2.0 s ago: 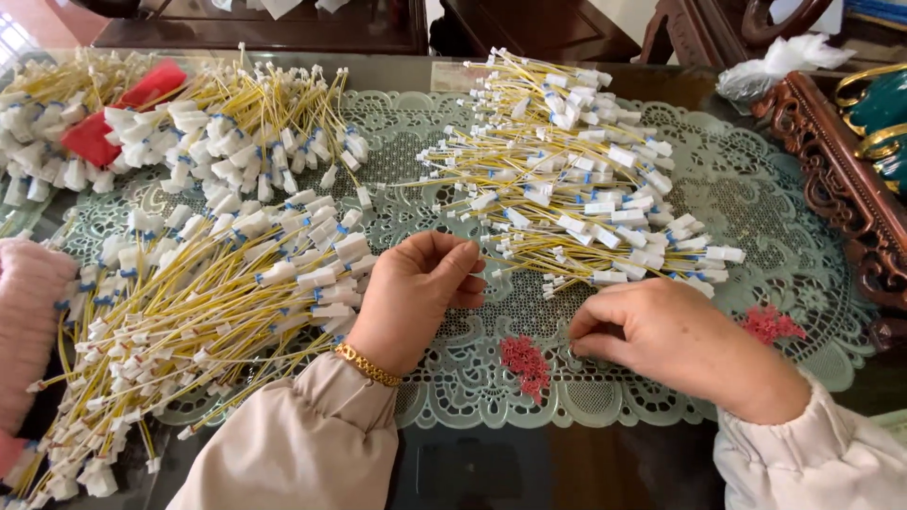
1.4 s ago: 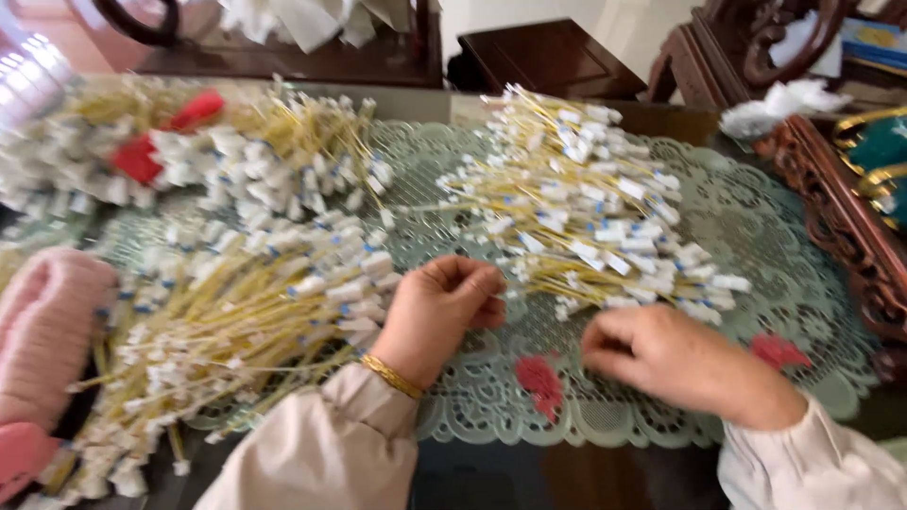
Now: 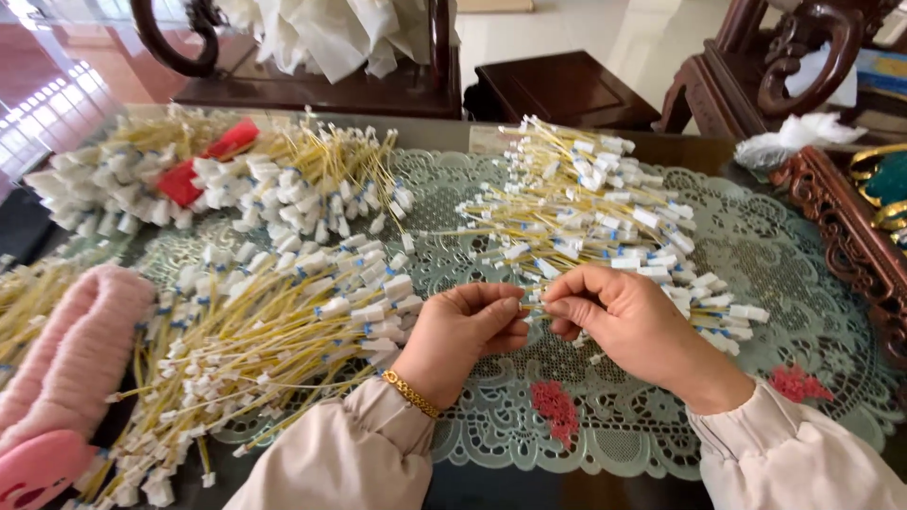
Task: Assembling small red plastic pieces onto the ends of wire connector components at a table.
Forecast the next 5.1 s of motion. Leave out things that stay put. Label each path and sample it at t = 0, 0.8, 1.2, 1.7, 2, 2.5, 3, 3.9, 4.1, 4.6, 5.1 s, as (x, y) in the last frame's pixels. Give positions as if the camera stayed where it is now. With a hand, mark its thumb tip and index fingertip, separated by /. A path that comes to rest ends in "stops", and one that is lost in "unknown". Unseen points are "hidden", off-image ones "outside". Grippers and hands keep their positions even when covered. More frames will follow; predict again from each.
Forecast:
yellow wire with white connectors: (526, 302) (531, 306) (530, 310) (530, 314) (528, 315) (529, 311) (524, 312) (533, 317) (532, 304) (322, 409) hidden
left hand: (513, 303)/(521, 298) (523, 309)/(520, 296) (523, 310)/(520, 295) (525, 313)/(523, 295) (527, 314)/(525, 295) (523, 308)/(523, 292) (521, 311)/(521, 291) (533, 321)/(539, 289) (524, 307)/(527, 269) (192, 326)/(191, 317) (403, 321)/(410, 291)
right hand: (553, 303)/(546, 312) (545, 312)/(540, 296) (541, 314)/(534, 290) (540, 315)/(533, 292) (541, 315)/(535, 306) (544, 313)/(535, 308) (534, 313)/(528, 311) (544, 324)/(538, 321) (550, 312)/(538, 297) (577, 233)/(565, 224) (556, 204)/(549, 201)

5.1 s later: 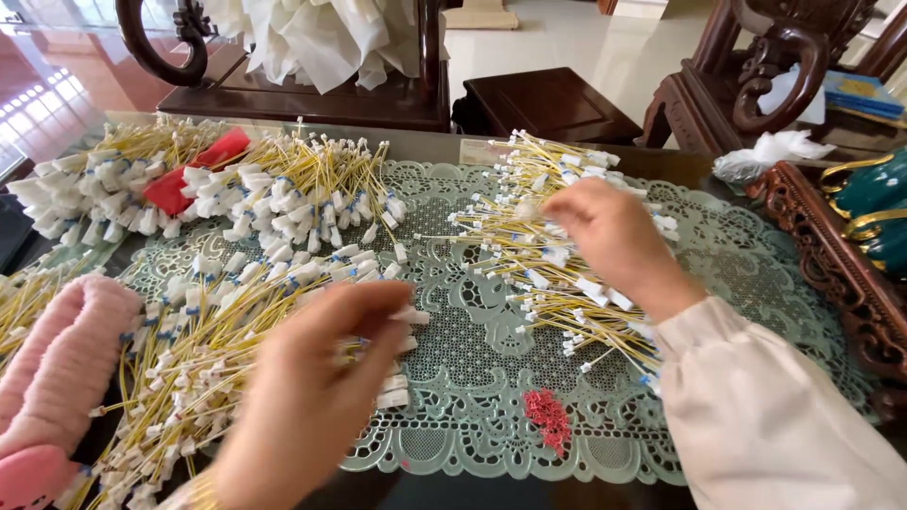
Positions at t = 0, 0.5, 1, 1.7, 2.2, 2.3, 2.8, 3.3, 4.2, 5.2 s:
yellow wire with white connectors: (530, 210) (614, 283) (526, 330) (523, 332) (523, 332) (523, 332) (522, 333) (517, 323) (519, 328) (525, 332)
left hand: (408, 331)/(415, 301) (543, 323)/(555, 305) (511, 323)/(513, 320) (510, 330)/(507, 332) (513, 334)/(510, 335) (514, 337)/(510, 336) (510, 338)/(509, 335) (504, 322)/(506, 323) stops
right hand: (552, 217)/(545, 213) (654, 254)/(640, 261) (612, 311)/(606, 334) (609, 416)/(593, 419) (587, 397)/(580, 397) (580, 402)/(578, 399) (577, 404)/(588, 398) (545, 339)/(537, 334) (538, 331)/(532, 328) (552, 341)/(546, 338)

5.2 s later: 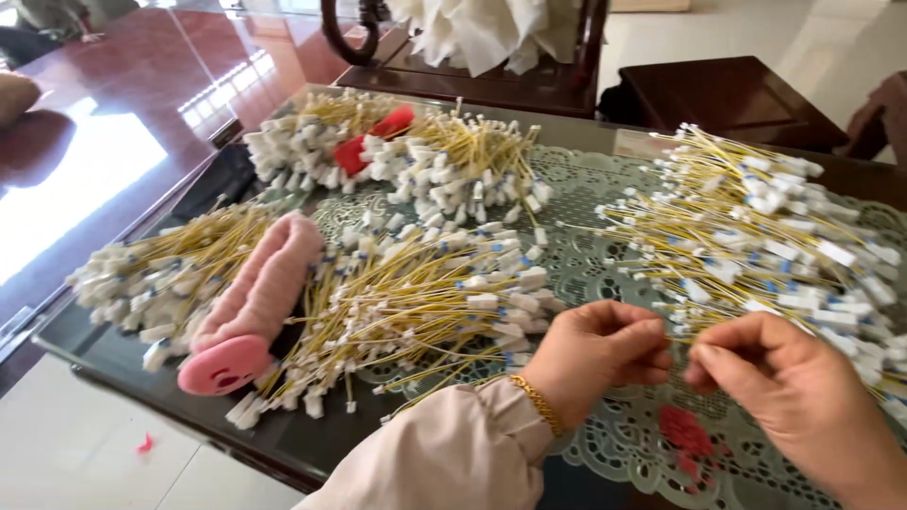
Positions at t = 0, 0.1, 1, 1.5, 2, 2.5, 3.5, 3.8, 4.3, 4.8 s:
left hand: (661, 327)/(654, 328) (664, 327)/(657, 329) (658, 331)/(651, 320) (663, 332)/(659, 319) (693, 321)/(692, 311) (676, 325)/(674, 312) (661, 335)/(660, 315) (661, 334)/(658, 315) (660, 334)/(658, 313) (665, 337)/(667, 315)
right hand: (707, 358)/(699, 353) (711, 355)/(704, 348) (688, 341)/(685, 329) (689, 343)/(690, 333) unknown

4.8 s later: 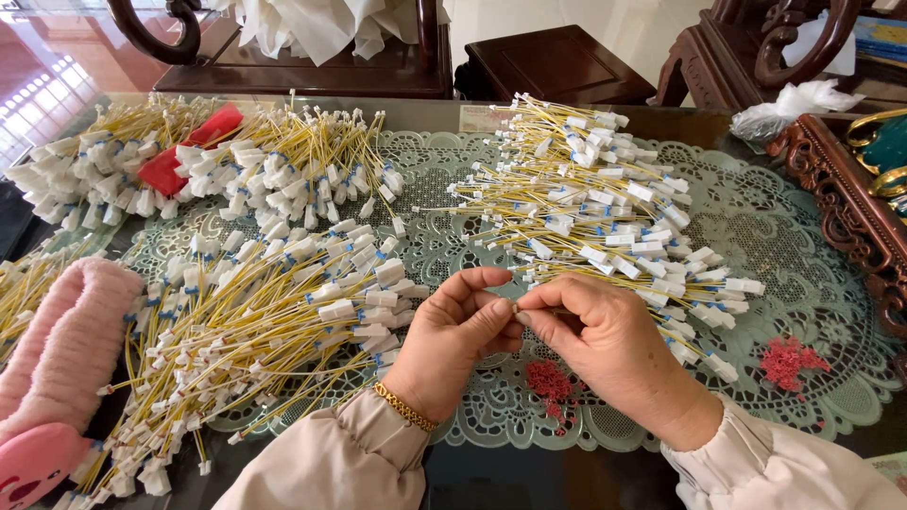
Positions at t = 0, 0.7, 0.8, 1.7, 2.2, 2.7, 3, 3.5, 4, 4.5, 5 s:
yellow wire with white connectors: (514, 307) (516, 307) (516, 307) (518, 314) (519, 311) (514, 307) (316, 408) (316, 408) hidden hidden hidden
yellow wire with white connectors: hidden hidden hidden hidden hidden hidden hidden hidden (548, 202) (639, 147) (551, 210)
left hand: (504, 305)/(506, 283) (504, 305)/(502, 283) (503, 305)/(501, 282) (507, 311)/(500, 285) (506, 310)/(502, 282) (509, 311)/(509, 277) (257, 280)/(250, 245) (197, 337)/(197, 311) (435, 343)/(447, 321) (497, 288)/(500, 255) (491, 285)/(498, 265)
right hand: (523, 315)/(523, 309) (525, 315)/(527, 310) (525, 316)/(528, 310) (527, 325)/(522, 315) (534, 317)/(528, 317) (529, 318)/(523, 312) (603, 229)/(595, 215) (541, 245)/(550, 228) (548, 212)/(545, 201) (636, 127)/(621, 119) (584, 207)/(569, 197)

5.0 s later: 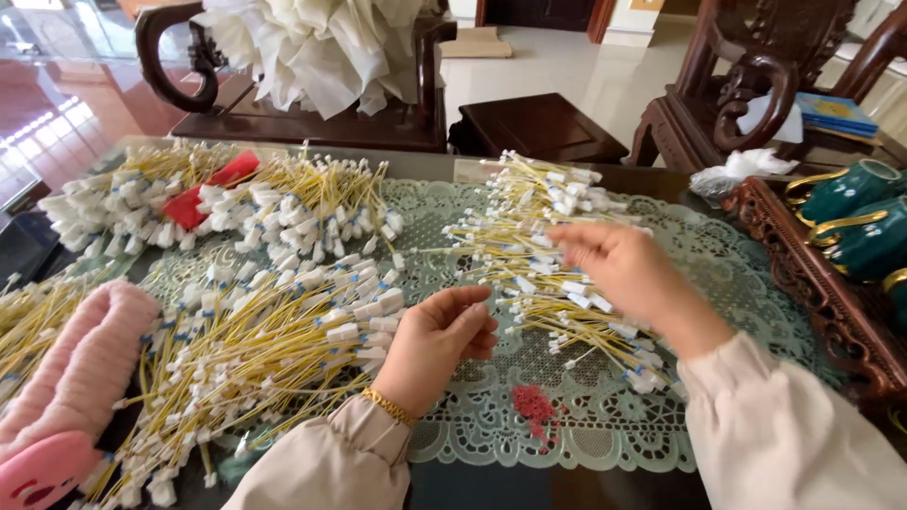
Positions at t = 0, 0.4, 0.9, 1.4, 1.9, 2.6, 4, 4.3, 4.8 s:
yellow wire with white connectors: (536, 248) (510, 313) (514, 329) (502, 324) (504, 327) (512, 328) (503, 324) stops
left hand: (483, 313)/(490, 296) (490, 315)/(499, 309) (498, 321)/(500, 319) (487, 320)/(488, 314) (491, 323)/(491, 318) (503, 330)/(503, 321) stops
right hand: (563, 246)/(551, 237) (538, 316)/(523, 316) (534, 323)/(521, 323) (567, 406)/(564, 399) (558, 406)/(569, 402) (527, 315)/(522, 327) (513, 315)/(504, 313) (510, 314)/(503, 314) (506, 321)/(499, 317)

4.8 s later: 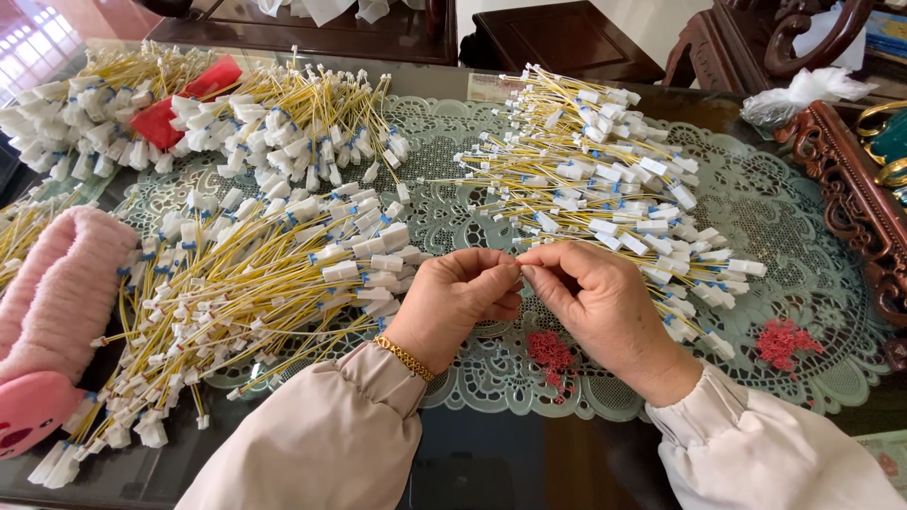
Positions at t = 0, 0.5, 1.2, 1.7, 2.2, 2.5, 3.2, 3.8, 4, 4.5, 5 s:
yellow wire with white connectors: (519, 266) (522, 275) (523, 275) (516, 278) (517, 280) (515, 281) (521, 284) (364, 275) (351, 267) (351, 267) hidden
left hand: (518, 268)/(518, 270) (522, 284)/(522, 282) (524, 279)/(521, 271) (514, 274)/(513, 252) (515, 277)/(512, 253) (516, 278)/(511, 253) (517, 280)/(510, 247) (290, 274)/(260, 199) (168, 304)/(136, 249) (217, 304)/(208, 270) (441, 325)/(447, 305)
right hand: (528, 264)/(519, 258) (529, 274)/(520, 265) (538, 269)/(533, 268) (536, 272)/(531, 273) (531, 278)/(527, 278) (531, 278)/(525, 277) (539, 284)/(531, 282) (617, 158)/(611, 148) (577, 165)/(571, 159) (536, 202)/(557, 204) (519, 184)/(519, 180)

